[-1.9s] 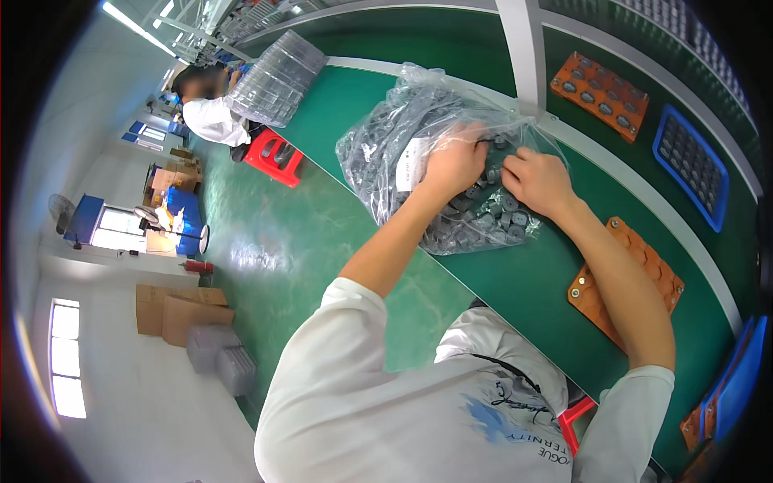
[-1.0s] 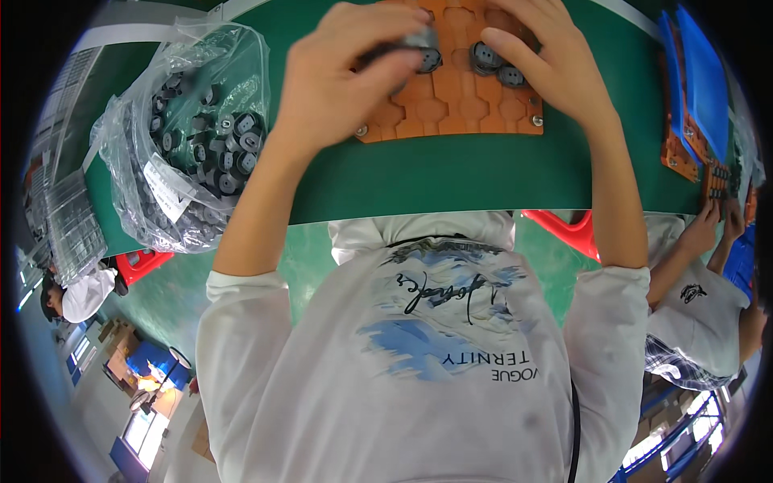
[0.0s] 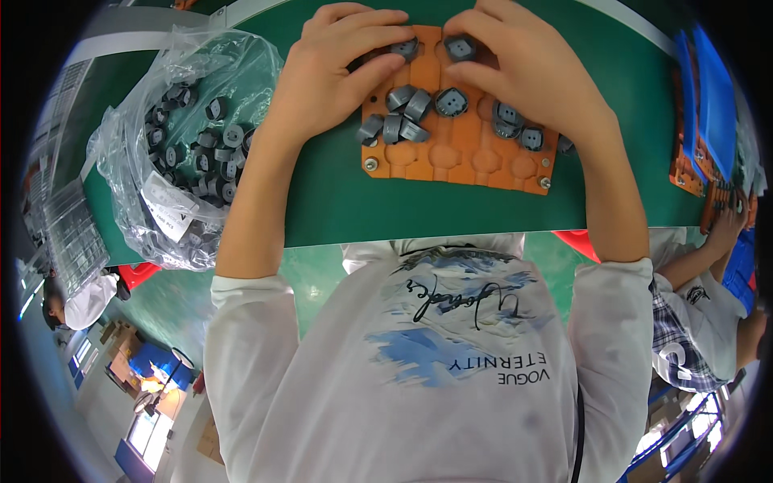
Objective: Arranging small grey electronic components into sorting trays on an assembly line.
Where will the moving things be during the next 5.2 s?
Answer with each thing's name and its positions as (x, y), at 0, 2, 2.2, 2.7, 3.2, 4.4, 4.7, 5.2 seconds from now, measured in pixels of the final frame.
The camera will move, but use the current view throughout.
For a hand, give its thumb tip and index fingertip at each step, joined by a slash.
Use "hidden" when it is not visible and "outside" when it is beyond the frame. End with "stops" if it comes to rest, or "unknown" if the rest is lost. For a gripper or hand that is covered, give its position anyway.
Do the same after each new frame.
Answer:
small grey component: (451, 103) (451, 103) (451, 103) (457, 93) (499, 59) (503, 63) stops
small grey component: (507, 114) (507, 114) (507, 114) (506, 116) (555, 79) (544, 79) (549, 84) (536, 70)
left hand: (395, 61)/(406, 34) (414, 78)/(414, 44) (435, 117)/(439, 87) (453, 101)/(457, 73) (493, 66)/(492, 40) (495, 68)/(513, 52) stops
right hand: (462, 69)/(458, 39) (459, 58)/(468, 43) (453, 60)/(467, 46) (502, 124)/(497, 82) (535, 86)/(553, 59) (531, 85)/(531, 57) (541, 93)/(545, 59) (548, 77)/(541, 56)

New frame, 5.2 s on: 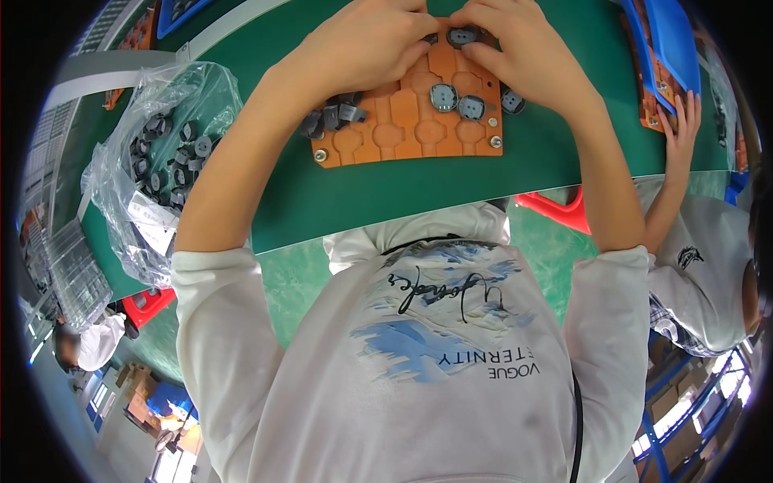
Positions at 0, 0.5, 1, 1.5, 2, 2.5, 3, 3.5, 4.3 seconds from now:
small grey component: (443, 97) (443, 97) (434, 92) (433, 78) (425, 80) (429, 81) (432, 82) (424, 81) (424, 81)
small grey component: (471, 107) (471, 107) (459, 102) (467, 82) (465, 83) (469, 89) (468, 81) stops
bunch of grey components: (335, 115) (335, 115) hidden hidden hidden hidden hidden (353, 100) (342, 95)
left hand: (424, 48)/(438, 29) (419, 46)/(418, 26) (423, 107)/(438, 67) (430, 93)/(433, 71) (423, 93)/(426, 70) (422, 95)/(416, 82) (428, 99)/(427, 75) (372, 124)/(356, 63) (536, 97)/(535, 84)
right hand: (481, 43)/(470, 25) (474, 49)/(466, 26) (467, 114)/(462, 76) (486, 99)/(470, 66) (473, 92)/(471, 82) (474, 97)/(478, 87) (468, 97)/(468, 86) (530, 94)/(509, 64) (560, 113)/(566, 89)

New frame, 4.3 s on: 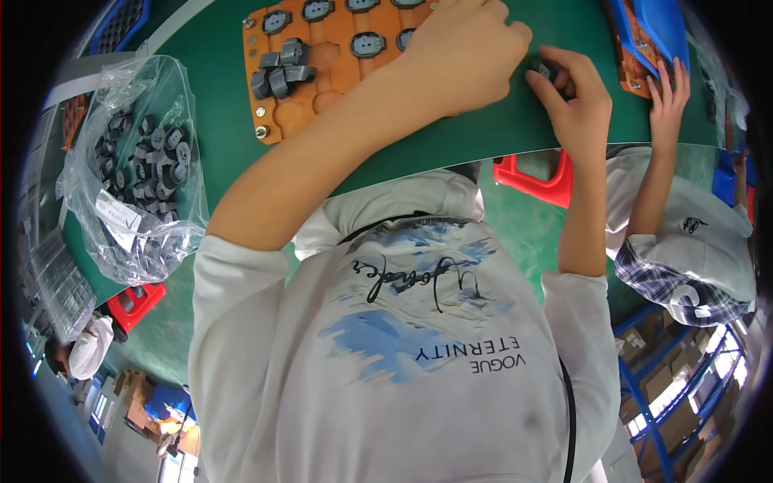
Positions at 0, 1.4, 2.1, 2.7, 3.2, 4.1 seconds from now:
small grey component: (545, 72) (425, 92) stops
small grey component: hidden (204, 128) (319, 105) (311, 84) (306, 62) (310, 61)
bunch of grey components: (281, 69) (281, 69) (285, 71) outside hidden hidden
left hand: (502, 56)/(500, 43) (215, 126)/(208, 97) (283, 115)/(277, 97) (300, 103)/(287, 70) (287, 76)/(296, 44) (287, 79)/(296, 47)
right hand: (532, 76)/(537, 50) (443, 105)/(413, 75) (316, 91)/(300, 60) outside outside (344, 67)/(357, 43)

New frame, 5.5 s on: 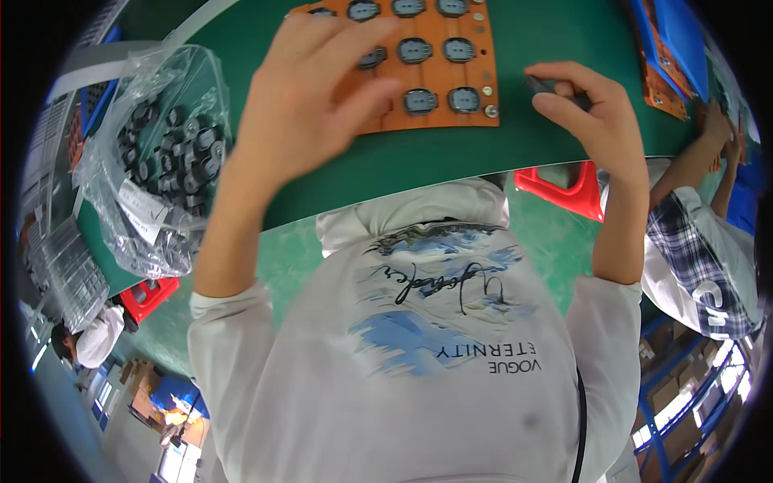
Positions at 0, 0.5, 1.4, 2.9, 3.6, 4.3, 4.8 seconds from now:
orange slotted fixture tray: (393, 58) (393, 58) (393, 58) (393, 58) (393, 53) outside outside
small grey component: hidden hidden (527, 68) (388, 104) (387, 103) (387, 103) hidden
left hand: (384, 85)/(394, 37) (333, 98)/(330, 84) (326, 130)/(329, 103) (341, 124)/(333, 98) (349, 111)/(286, 68) outside outside
right hand: (535, 101)/(531, 76) outside (526, 78)/(525, 43) (405, 116)/(391, 87) (492, 64)/(506, 40) outside unknown

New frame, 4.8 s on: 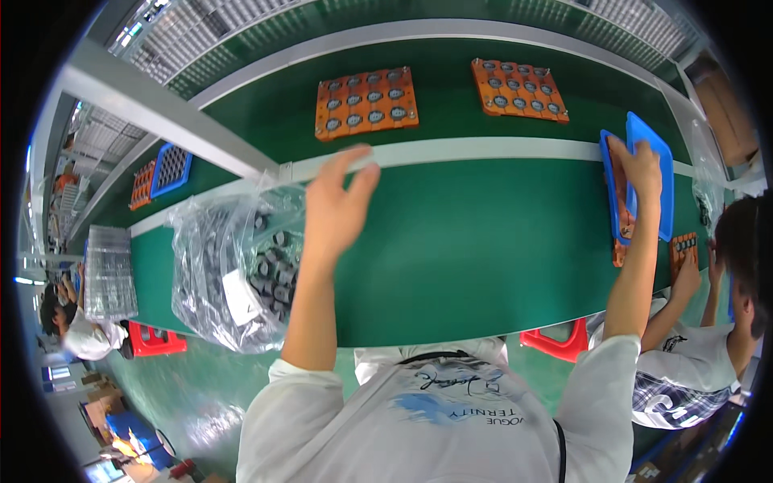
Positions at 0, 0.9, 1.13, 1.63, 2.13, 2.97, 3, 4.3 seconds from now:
orange slotted fixture tray: (366, 103) (347, 103) (343, 106) (329, 108) stops
blue plastic tray: (652, 175) (486, 208) (471, 223) (453, 233) (448, 269) stops
left hand: (362, 166)/(357, 153) (374, 117)/(376, 108) (369, 127)/(371, 111) (281, 241)/(241, 224) (294, 234)/(277, 217) (277, 217)/(267, 210) (275, 217)/(265, 209) (265, 278)/(277, 266)
right hand: (608, 137)/(629, 139) (471, 269)/(472, 254) (471, 289)/(466, 269) (428, 240)/(429, 207) (332, 255)/(308, 235) (312, 292)/(290, 260) (313, 290)/(292, 259) (290, 223)/(273, 211)

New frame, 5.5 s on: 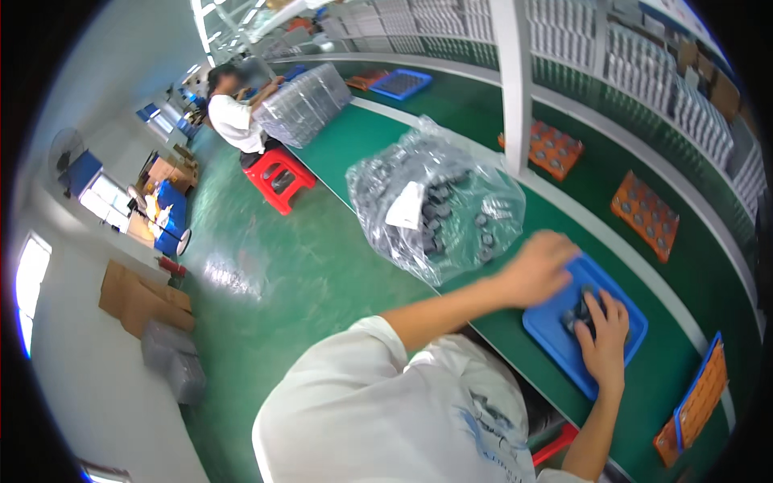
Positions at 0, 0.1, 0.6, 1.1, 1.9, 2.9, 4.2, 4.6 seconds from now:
handful of grey components: (580, 314) (578, 312) (587, 328) (595, 346) stops
small grey component: hidden hidden hidden hidden hidden (595, 299) (588, 283) (591, 288)
left hand: (564, 285)/(574, 257) (537, 283)/(544, 253) (578, 300)/(593, 283) (589, 314)/(607, 296) (570, 292)/(581, 287) (574, 298)/(589, 284) (570, 278)/(575, 271) (572, 282)/(585, 265)
right hand: (585, 326)/(595, 297) (586, 327)/(597, 301) (584, 336)/(595, 311) (605, 323)/(615, 299) (603, 298)/(606, 291) (593, 309)/(603, 296) (589, 295)/(591, 292) (654, 323)/(658, 313)

